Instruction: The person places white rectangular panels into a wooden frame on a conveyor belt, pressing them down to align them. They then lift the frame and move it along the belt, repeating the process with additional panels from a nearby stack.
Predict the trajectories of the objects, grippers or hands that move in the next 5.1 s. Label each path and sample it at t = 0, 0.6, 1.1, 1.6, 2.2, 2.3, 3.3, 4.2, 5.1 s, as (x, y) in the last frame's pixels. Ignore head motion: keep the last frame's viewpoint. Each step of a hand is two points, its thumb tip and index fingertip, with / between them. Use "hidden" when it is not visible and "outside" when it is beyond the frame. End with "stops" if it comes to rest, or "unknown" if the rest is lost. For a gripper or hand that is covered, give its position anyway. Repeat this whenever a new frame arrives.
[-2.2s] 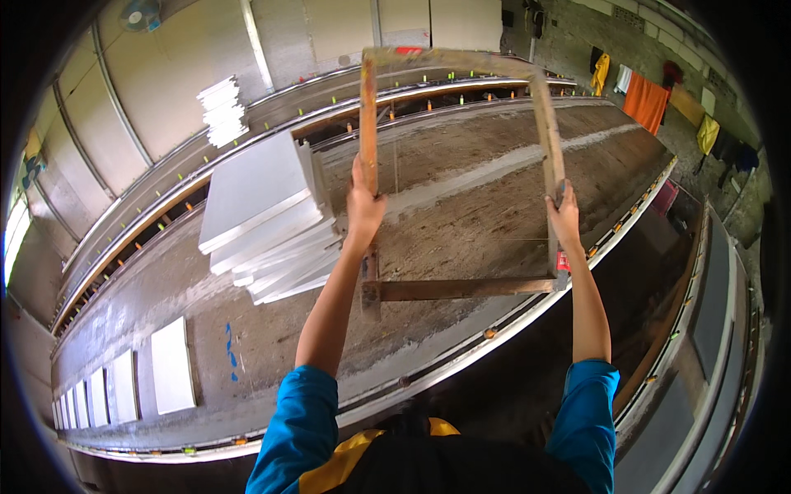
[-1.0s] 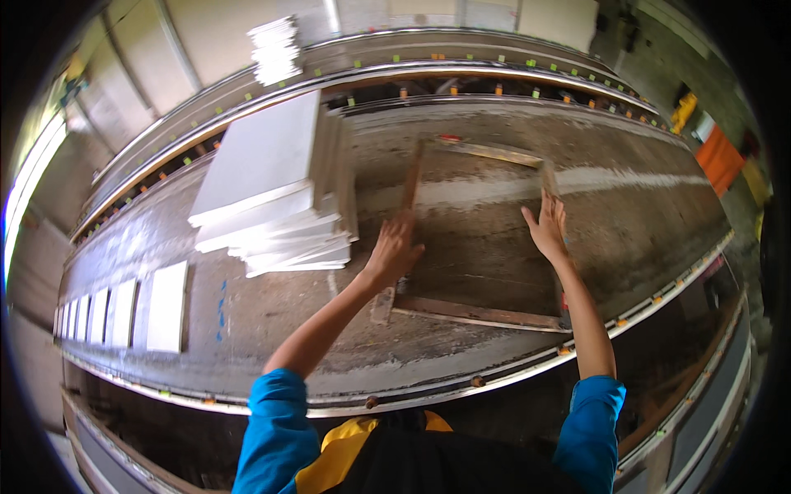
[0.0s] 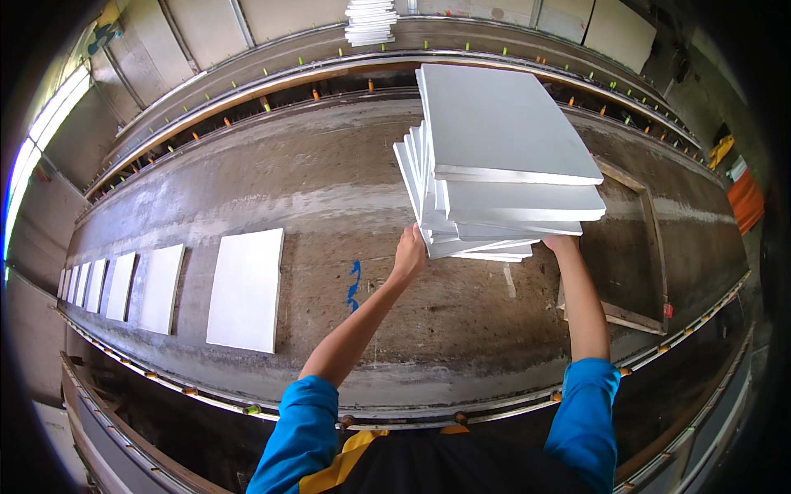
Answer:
stack of white panels: (497, 167) (483, 161) (485, 161) (484, 155) (438, 145) (434, 147) (411, 142) (424, 130) (417, 130)
left hand: (413, 225)/(417, 228) (400, 215)/(409, 222) (409, 216)/(410, 207) (388, 187)/(401, 205) (364, 188)/(359, 191) (364, 186)/(357, 189) (382, 215)/(369, 208) (412, 218)/(391, 209) (567, 254)/(548, 223)
right hand: (548, 202)/(542, 197) (520, 215)/(518, 205) (513, 236)/(510, 214) (510, 209)/(505, 205) (485, 188)/(472, 190) (481, 192)/(470, 194) (492, 163)/(505, 165) (469, 200)/(491, 184) (653, 291)/(661, 279)

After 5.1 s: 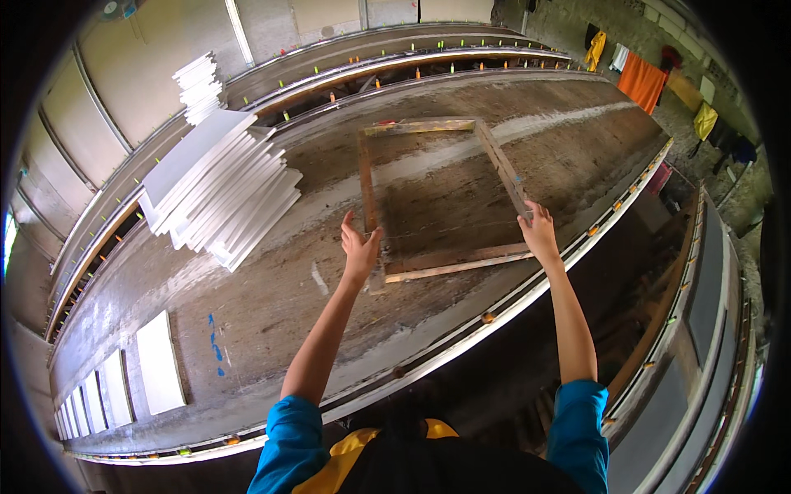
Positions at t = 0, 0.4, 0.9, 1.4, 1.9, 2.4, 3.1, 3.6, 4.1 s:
rectangular wooden frame: (442, 200) (436, 199) (433, 185) (329, 159) (169, 299) (166, 303) (224, 266) (338, 165) (422, 184)
left hand: (381, 231)/(352, 211) (376, 235)/(353, 215) (361, 241)/(339, 215) (234, 299)/(194, 274) (150, 399)/(126, 390) (163, 400)/(139, 393) (193, 361)/(167, 352) (252, 271)/(220, 250) (350, 229)/(332, 211)
right hand: (519, 219)/(526, 202) (513, 210)/(525, 189) (523, 204)/(534, 185) (496, 199)/(526, 165) (275, 287)/(276, 239) (270, 299)/(272, 256) (346, 278)/(362, 245) (466, 213)/(488, 192) (507, 209)/(520, 188)

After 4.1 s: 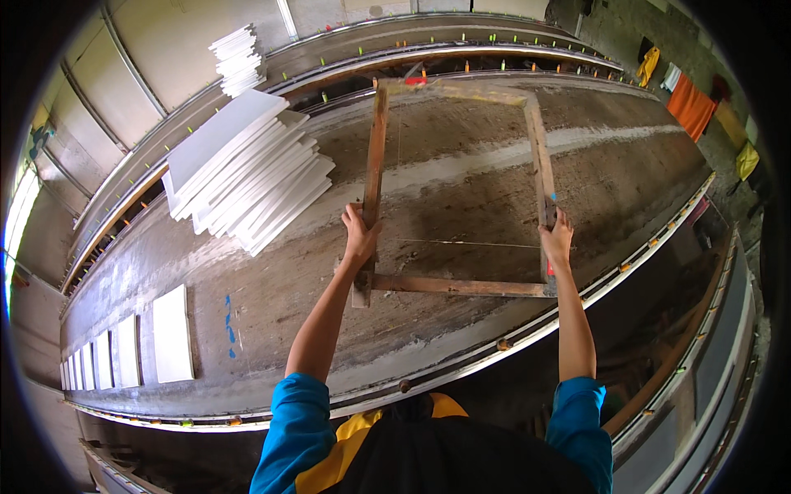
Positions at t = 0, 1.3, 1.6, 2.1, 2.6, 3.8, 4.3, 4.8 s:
stack of white panels: (247, 173) (259, 173) (258, 170) (251, 172) (238, 183) (155, 232) (152, 237) (145, 241)
left hand: (377, 225)/(360, 206) (254, 235)/(256, 233) (252, 230)/(254, 228) (237, 226)/(248, 225) (230, 237)/(236, 238) (155, 277)/(162, 272) (156, 277)/(162, 273) (166, 302)/(156, 291)
right hand: (542, 226)/(559, 206) (338, 164)/(342, 152) (341, 156)/(346, 159) (336, 163)/(342, 161) (329, 170)/(334, 164) (208, 228)/(217, 226) (205, 231)/(213, 230) (207, 277)/(217, 263)

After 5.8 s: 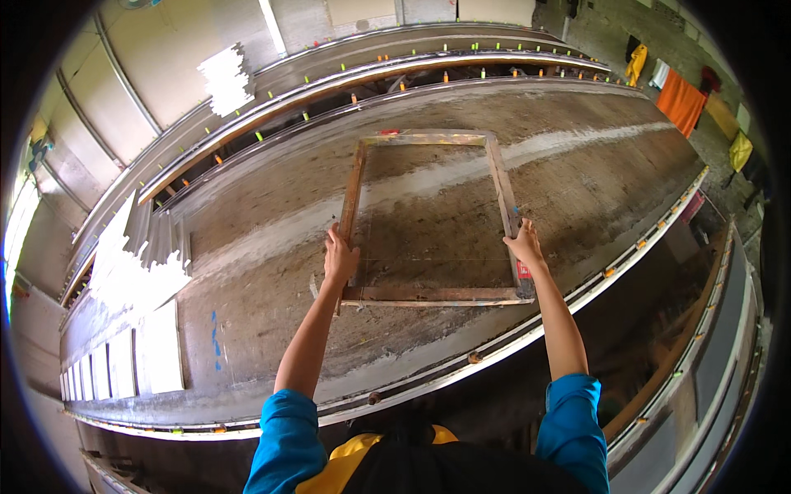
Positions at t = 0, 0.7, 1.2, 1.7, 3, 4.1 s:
rectangular wooden frame: (430, 216) (396, 190) (251, 274) (241, 292) (263, 321) (267, 321)
left hand: (355, 250)/(333, 223) (313, 246)/(292, 220) (198, 322)/(198, 322) (200, 336)/(199, 332) (218, 355)/(209, 348) (221, 347)/(201, 334)
right hand: (503, 238)/(523, 218) (496, 213)/(516, 190) (352, 257)/(374, 222) (332, 288)/(351, 255) (347, 307)/(365, 274) (338, 295)/(358, 261)

